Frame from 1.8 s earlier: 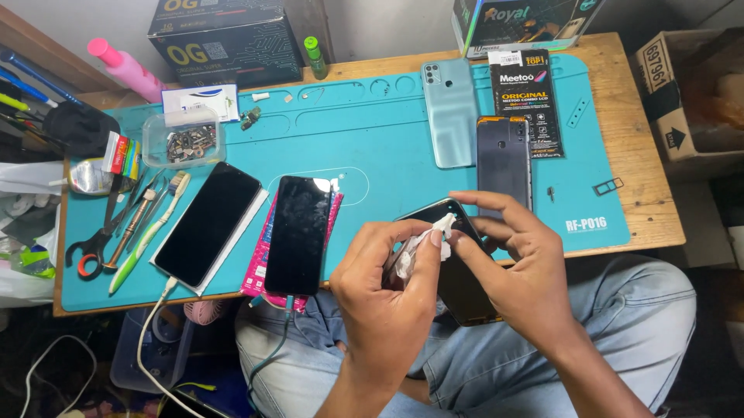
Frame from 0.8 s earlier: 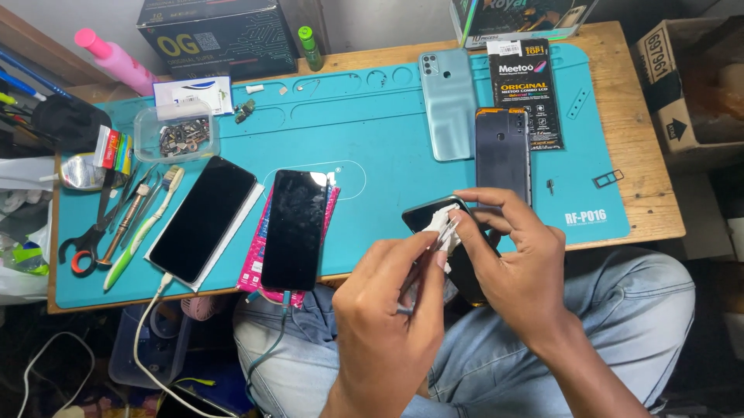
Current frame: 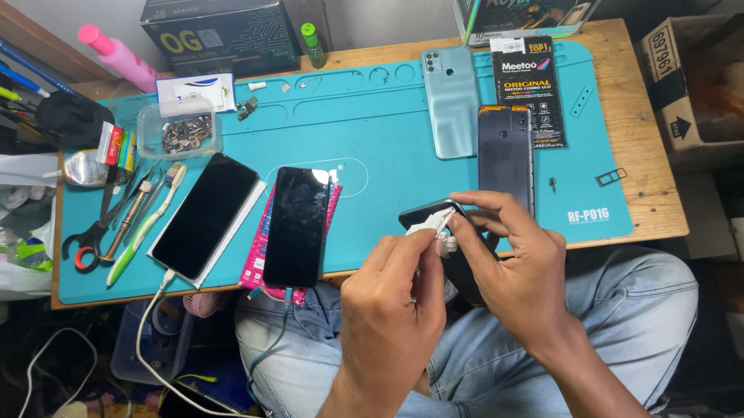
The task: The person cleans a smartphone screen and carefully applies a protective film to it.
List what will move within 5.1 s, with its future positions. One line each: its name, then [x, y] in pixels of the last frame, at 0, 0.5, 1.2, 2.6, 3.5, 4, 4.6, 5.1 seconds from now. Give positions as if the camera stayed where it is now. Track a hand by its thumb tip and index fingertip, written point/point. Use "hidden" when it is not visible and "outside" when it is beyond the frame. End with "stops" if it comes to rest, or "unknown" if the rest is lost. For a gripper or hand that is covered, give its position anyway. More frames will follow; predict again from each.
crumpled white tissue: [435, 230] [432, 231] [432, 235] [447, 245] [447, 242] [446, 243] [441, 237] [441, 239]
metal tweezers: [437, 235] [436, 235] [434, 233] hidden hidden hidden [413, 276] [411, 278]
left hand: [431, 244]/[439, 239] [429, 243]/[435, 240] [428, 241]/[436, 239] [440, 246]/[442, 226] [438, 248]/[439, 215] [437, 245]/[441, 221] [434, 241]/[430, 209] [433, 247]/[425, 209]
right hand: [453, 221]/[458, 200] [455, 224]/[455, 202] [451, 224]/[451, 207] [453, 224]/[459, 223] [455, 225]/[450, 211] [452, 226]/[457, 217] [452, 217]/[445, 204] [458, 219]/[448, 202]

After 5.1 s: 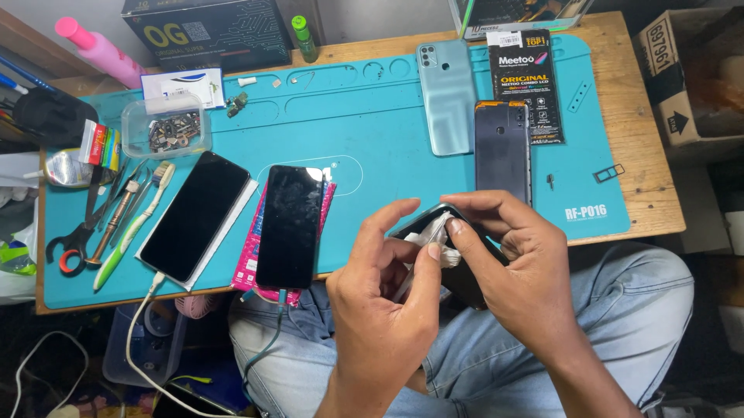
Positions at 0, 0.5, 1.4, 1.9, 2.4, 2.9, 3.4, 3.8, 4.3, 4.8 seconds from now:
metal tweezers: [407, 282] [406, 282] [403, 269] hidden hidden hidden [436, 242] [432, 247] [412, 279] hidden
left hand: [429, 250]/[421, 211] [429, 249]/[428, 210] [441, 243]/[425, 243] [417, 260]/[419, 217] [435, 261]/[437, 250] [432, 256]/[434, 249] [433, 253]/[436, 246] [431, 254]/[435, 249] [430, 256]/[419, 240] [430, 253]/[434, 236]
right hand: [454, 220]/[444, 203] [452, 225]/[444, 212] [454, 230]/[446, 207] [458, 222]/[451, 206] [460, 223]/[452, 206] [459, 225]/[452, 207] [459, 227]/[453, 207] [455, 232]/[449, 214] [448, 238]/[448, 220] [444, 235]/[444, 228]

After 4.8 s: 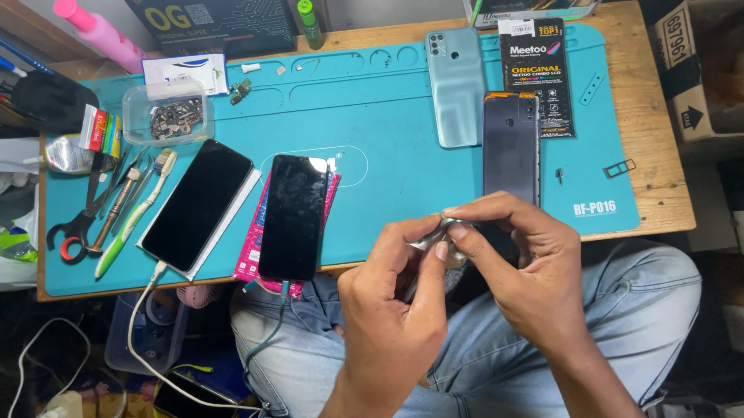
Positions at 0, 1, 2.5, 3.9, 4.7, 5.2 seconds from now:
green phone back cover: [463, 238] [423, 204] [427, 206] [456, 239] [453, 225] [443, 213]
crumpled white tissue: [444, 248] hidden hidden [441, 232] [440, 241] hidden
metal tweezers: hidden hidden hidden [456, 235] [435, 250] hidden
left hand: [436, 246]/[441, 229] [431, 257]/[426, 237] [441, 256]/[428, 228] [440, 259]/[444, 245] [436, 250]/[420, 196] [440, 255]/[435, 224]
right hand: [451, 228]/[451, 221] [458, 246]/[462, 235] [457, 233]/[465, 228] [463, 214]/[480, 200] [461, 229]/[475, 209] [465, 225]/[478, 215]

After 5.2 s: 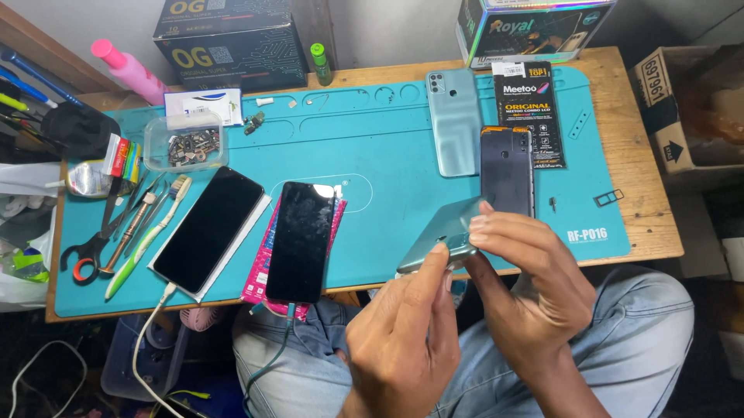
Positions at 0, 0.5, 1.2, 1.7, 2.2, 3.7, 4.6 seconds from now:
green phone back cover: [444, 237] [441, 231] [440, 230] [436, 231] [431, 219] [461, 202] [489, 201]
crumpled white tissue: hidden hidden hidden hidden hidden [395, 269] [404, 244]
left hand: [442, 276]/[437, 248] [444, 281]/[435, 262] [440, 278]/[436, 256] [442, 280]/[431, 260] [431, 278]/[432, 268] [421, 284]/[434, 277] [428, 280]/[398, 253]
right hand: [464, 248]/[476, 239] [466, 260]/[482, 255] [461, 256]/[477, 257] [456, 260]/[472, 260] [480, 277]/[465, 263] [476, 268]/[478, 262] [469, 266]/[481, 263]

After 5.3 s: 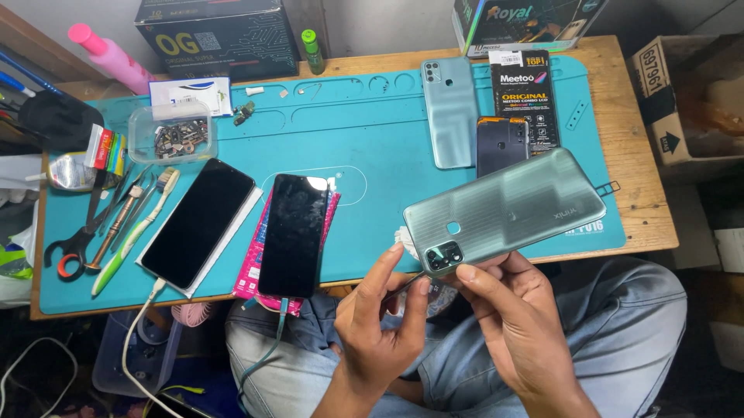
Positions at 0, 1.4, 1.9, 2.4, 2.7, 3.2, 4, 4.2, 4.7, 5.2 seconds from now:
green phone back cover: [503, 211] [428, 228] [422, 241] [435, 255] [440, 258] [445, 256] [449, 257] stops
crumpled white tissue: [406, 242] hidden [425, 272] [423, 260] [420, 259] [430, 253] stops
metal tweezers: [402, 287] [396, 277] [397, 263] [397, 247] [402, 250] hidden hidden hidden hidden hidden
left hand: [422, 281]/[398, 252] [424, 274]/[412, 274] [399, 259]/[397, 271] [410, 238]/[412, 243] [414, 243]/[417, 238] [413, 266]/[415, 258] [410, 271]/[412, 270] [415, 277]/[415, 268] [418, 260]/[423, 262] [416, 262]/[422, 263]
right hand: [463, 270]/[474, 266] [462, 269]/[504, 214] [445, 248]/[435, 220] [434, 243]/[422, 209] [430, 241]/[423, 214] [441, 240]/[441, 223] [444, 241]/[444, 223] [447, 239]/[447, 221] [445, 242]/[445, 224] [445, 241]/[443, 228]

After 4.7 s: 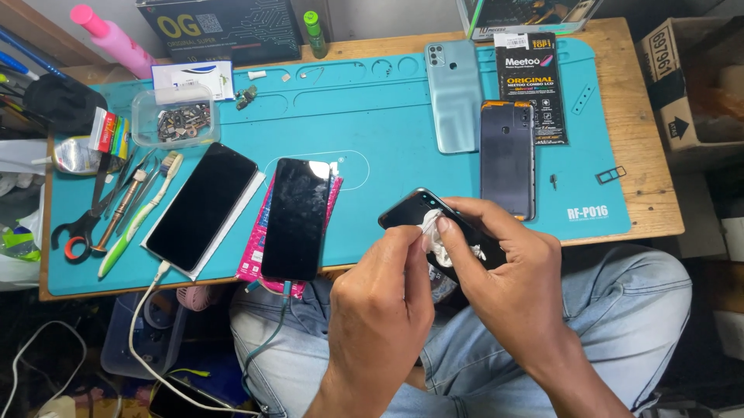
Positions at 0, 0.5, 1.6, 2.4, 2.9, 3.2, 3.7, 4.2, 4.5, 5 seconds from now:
green phone back cover: [450, 239] [451, 241] [461, 248] [461, 219] [458, 208] [456, 213] [454, 219] [453, 221] [451, 223] [447, 218]
crumpled white tissue: [434, 236] [435, 236] [430, 256] hidden hidden hidden hidden hidden hidden [421, 227]
left hand: [418, 241]/[423, 243] [416, 243]/[421, 245] [410, 252]/[419, 225] [411, 250]/[401, 230] [410, 245]/[398, 228] [409, 246]/[396, 228] [409, 245]/[395, 230] [411, 247]/[394, 230] [411, 246]/[394, 229] [403, 239]/[394, 202]
right hand: [445, 224]/[446, 207] [445, 224]/[443, 211] [439, 241]/[439, 229] [449, 226]/[444, 229] [443, 223]/[436, 222] [441, 220]/[434, 222] [438, 222]/[433, 223] [438, 223]/[434, 226] [438, 222]/[433, 225] [434, 207]/[435, 211]

